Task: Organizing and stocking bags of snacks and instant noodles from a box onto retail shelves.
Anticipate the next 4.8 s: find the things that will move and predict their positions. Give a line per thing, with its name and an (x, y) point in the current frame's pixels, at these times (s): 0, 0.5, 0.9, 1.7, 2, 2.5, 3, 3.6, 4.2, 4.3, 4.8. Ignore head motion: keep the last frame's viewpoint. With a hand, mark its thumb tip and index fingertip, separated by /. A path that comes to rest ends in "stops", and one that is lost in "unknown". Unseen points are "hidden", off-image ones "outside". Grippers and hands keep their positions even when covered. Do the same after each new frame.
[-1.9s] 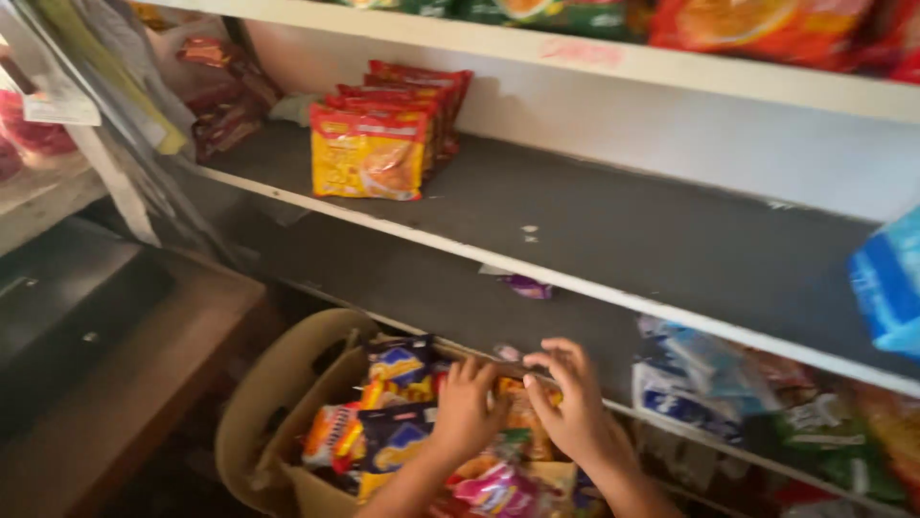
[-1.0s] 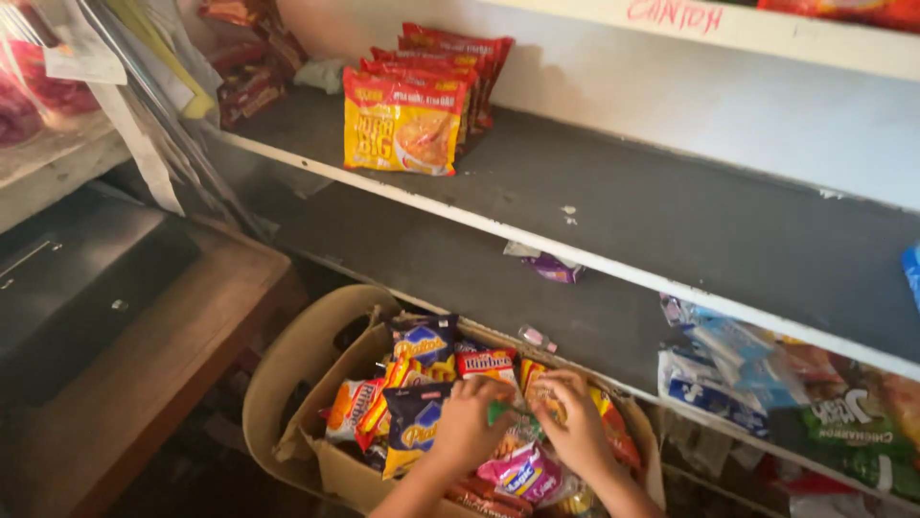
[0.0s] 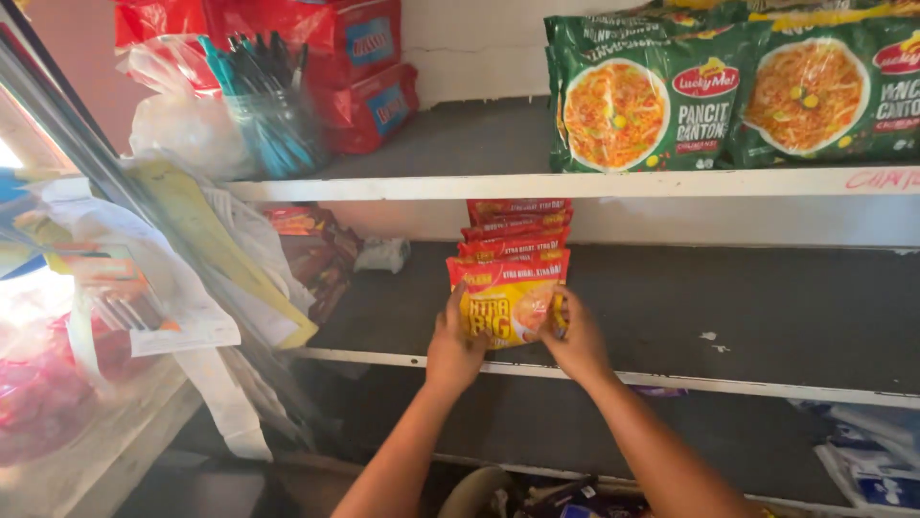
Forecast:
yellow Xtra Big noodle pack: (509, 299) (487, 328) (380, 44) (473, 65) (491, 70) (492, 58) (494, 61) (473, 115) stops
yellow Xtra Big noodle pack: (512, 248) (512, 248) (512, 248) (512, 248) (512, 248) (512, 248) (512, 248) (512, 248) (535, 272) (539, 274) (541, 301)
left hand: (487, 339)/(456, 284) (447, 368)/(425, 347) (377, 103)/(326, 4) (466, 79)/(456, 59) (478, 92)/(467, 65) (473, 109)/(462, 57) (493, 126)/(498, 116) (428, 149)/(446, 132) (503, 312)/(465, 280) (509, 318)/(475, 281) (517, 325)/(492, 315)
right hand: (537, 325)/(557, 288) (531, 368)/(537, 340) (464, 97)/(439, 49) (486, 102)/(485, 97) (485, 132)/(487, 117) (495, 157)/(491, 148) (502, 163)/(495, 155) (453, 184)/(453, 167) (567, 313)/(591, 265) (565, 323)/(603, 275) (570, 328)/(587, 295)

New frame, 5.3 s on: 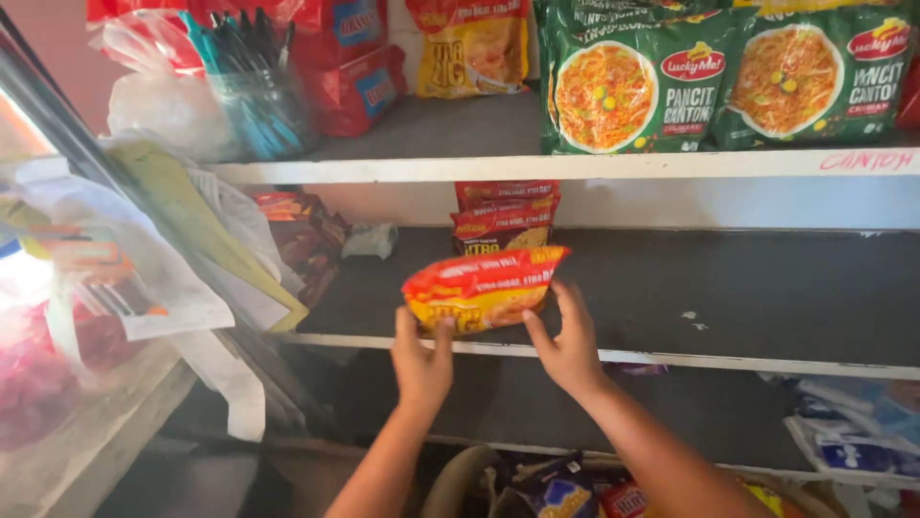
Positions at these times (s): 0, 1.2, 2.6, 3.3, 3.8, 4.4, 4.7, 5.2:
yellow Xtra Big noodle pack: (482, 292) (444, 54) (460, 60) (436, 122) (436, 122) (436, 122) (436, 122) hidden
dark maroon Xtra Big noodle pack: (503, 230) (503, 230) (503, 230) (505, 261) (506, 261) (516, 298) (482, 263) (409, 32)
left hand: (446, 317)/(432, 310) (428, 87)/(419, 79) (437, 100)/(434, 98) (474, 297)/(460, 267) (494, 323)/(449, 272) (473, 309)/(461, 294) (421, 287)/(387, 265) (354, 64)/(300, 38)
right hand: (527, 314)/(544, 280) (451, 106)/(454, 61) (464, 92)/(464, 81) (527, 289)/(523, 259) (530, 316)/(559, 257) (536, 313)/(539, 307) (522, 287)/(536, 259) (457, 61)/(500, 16)

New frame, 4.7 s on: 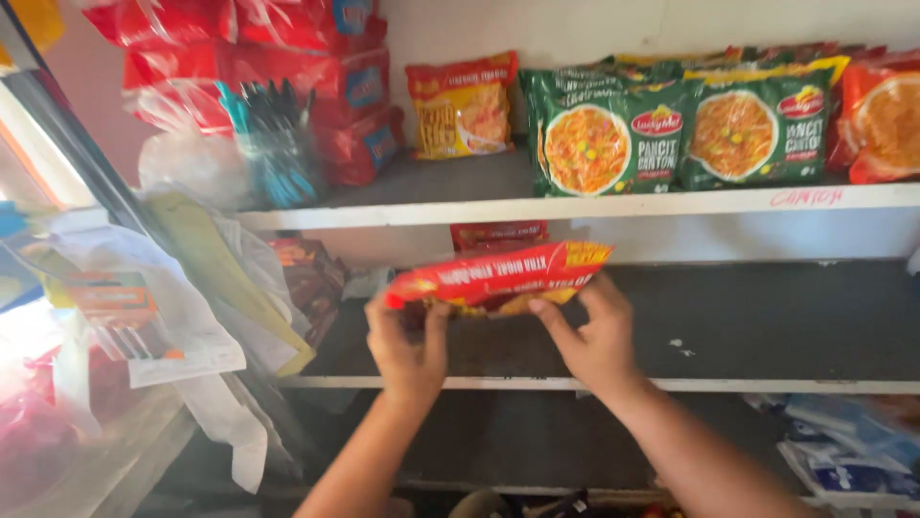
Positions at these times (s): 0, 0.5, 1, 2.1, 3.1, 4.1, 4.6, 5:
dark maroon Xtra Big noodle pack: (496, 281) (430, 83) (463, 116) (467, 117) (496, 137) stops
dark maroon Xtra Big noodle pack: (500, 242) (500, 242) (500, 242) (500, 242) (521, 286) (535, 286) (564, 340) (566, 352)
red Xtra Big noodle pack: hidden hidden hidden hidden (518, 242) (539, 250) (577, 307) (574, 326)
left hand: (440, 305)/(409, 284) (383, 109)/(337, 89) (436, 138)/(374, 74) (431, 156)/(431, 148) (494, 317)/(460, 285) (526, 296)/(501, 260) (556, 340)/(534, 319) (542, 375)/(519, 356)
right hand: (535, 299)/(547, 274) (474, 106)/(512, 70) (488, 154)/(484, 128) (478, 150)/(476, 137) (550, 316)/(569, 268) (551, 299)/(568, 257) (586, 353)/(583, 324) (594, 391)/(614, 344)

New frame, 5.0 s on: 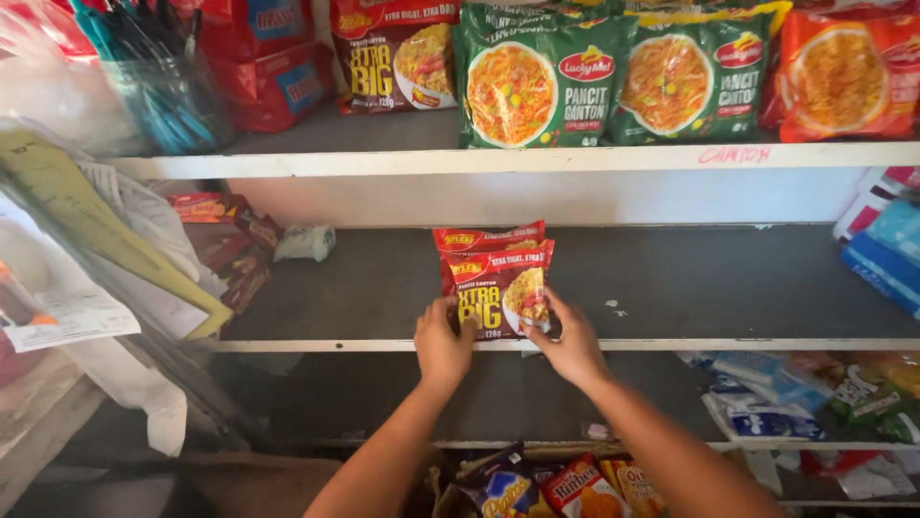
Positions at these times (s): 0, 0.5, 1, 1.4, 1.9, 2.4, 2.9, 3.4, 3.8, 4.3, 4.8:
dark maroon Xtra Big noodle pack: (499, 294) (511, 263) outside (380, 26) (414, 52) (425, 62) stops
red Xtra Big noodle pack: (489, 239) (489, 239) (489, 239) (489, 239) (489, 239) (489, 239) (509, 264) (502, 292) (448, 202) (338, 2) (381, 29)
left hand: (475, 316)/(454, 297) (444, 290)/(428, 286) outside (340, 52)/outside (378, 86)/(344, 18) (360, 125)/(353, 108) (478, 302)/(448, 267) (471, 302)/(461, 301) (372, 255)/(315, 222) (341, 50)/outside (369, 75)/outside
right hand: (524, 330)/(545, 286) (528, 304)/(568, 275) (384, 38)/outside (375, 99)/(379, 39) (378, 146)/(400, 118) (382, 158)/(383, 132) (538, 287)/(570, 246) (542, 301)/(561, 267) (510, 261)/(528, 219) (393, 62)/outside (357, 109)/(393, 108)

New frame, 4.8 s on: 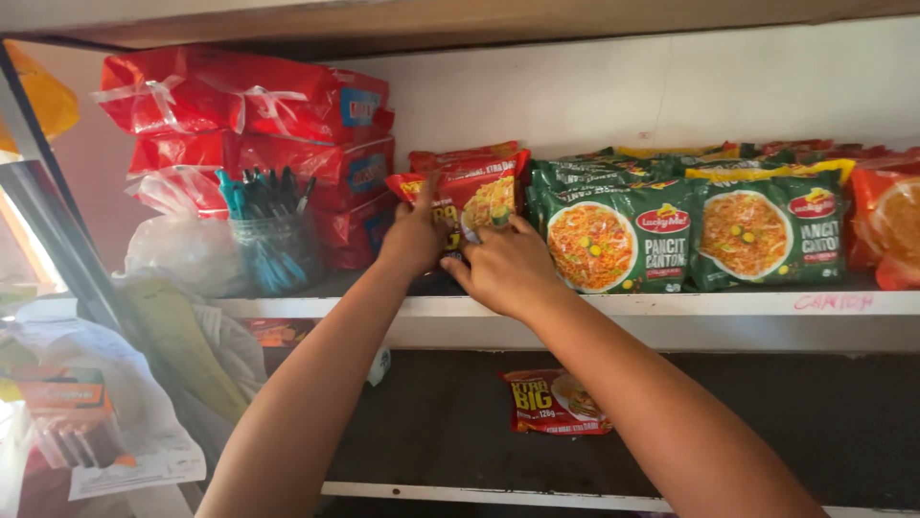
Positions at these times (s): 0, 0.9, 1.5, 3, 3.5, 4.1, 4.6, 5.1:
red Xtra Big noodle pack: (463, 199) (479, 242) (479, 242) (479, 242) (479, 242) hidden hidden hidden
red Xtra Big noodle pack: (558, 401) (558, 401) (553, 427) (436, 221) (426, 221) (511, 250) stops
left hand: (446, 225)/(426, 169) (504, 420)/(505, 393) (518, 418)/(494, 414) (428, 263)/(416, 204) (426, 245)/(398, 204) (489, 325)/(473, 278) outside outside
right hand: (443, 266)/(471, 259) (559, 401)/(549, 369) (583, 429)/(595, 420) (445, 271)/(461, 255) (455, 285)/(469, 275) (542, 343)/(528, 302) outside outside

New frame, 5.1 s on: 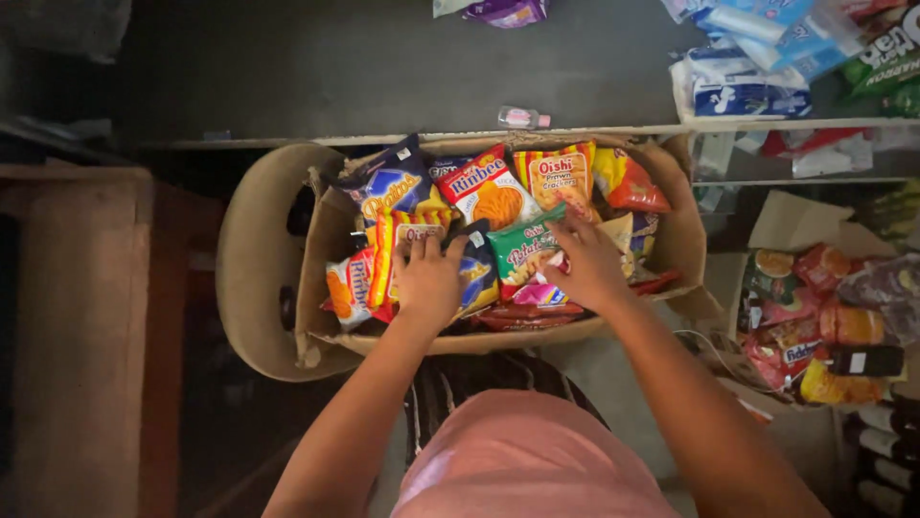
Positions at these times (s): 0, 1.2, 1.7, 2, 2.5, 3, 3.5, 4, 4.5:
pink Magic cracker pack: (543, 294) (556, 233) (400, 50) outside outside outside outside hidden hidden
left hand: (462, 278)/(460, 235) (545, 269)/(519, 200) (379, 107)/(342, 53) outside outside outside outside (414, 148)/(429, 131) (470, 285)/(463, 265)
right hand: (545, 266)/(551, 225) (602, 198)/(600, 175) outside outside outside outside outside (495, 142)/(486, 123) (505, 280)/(506, 261)

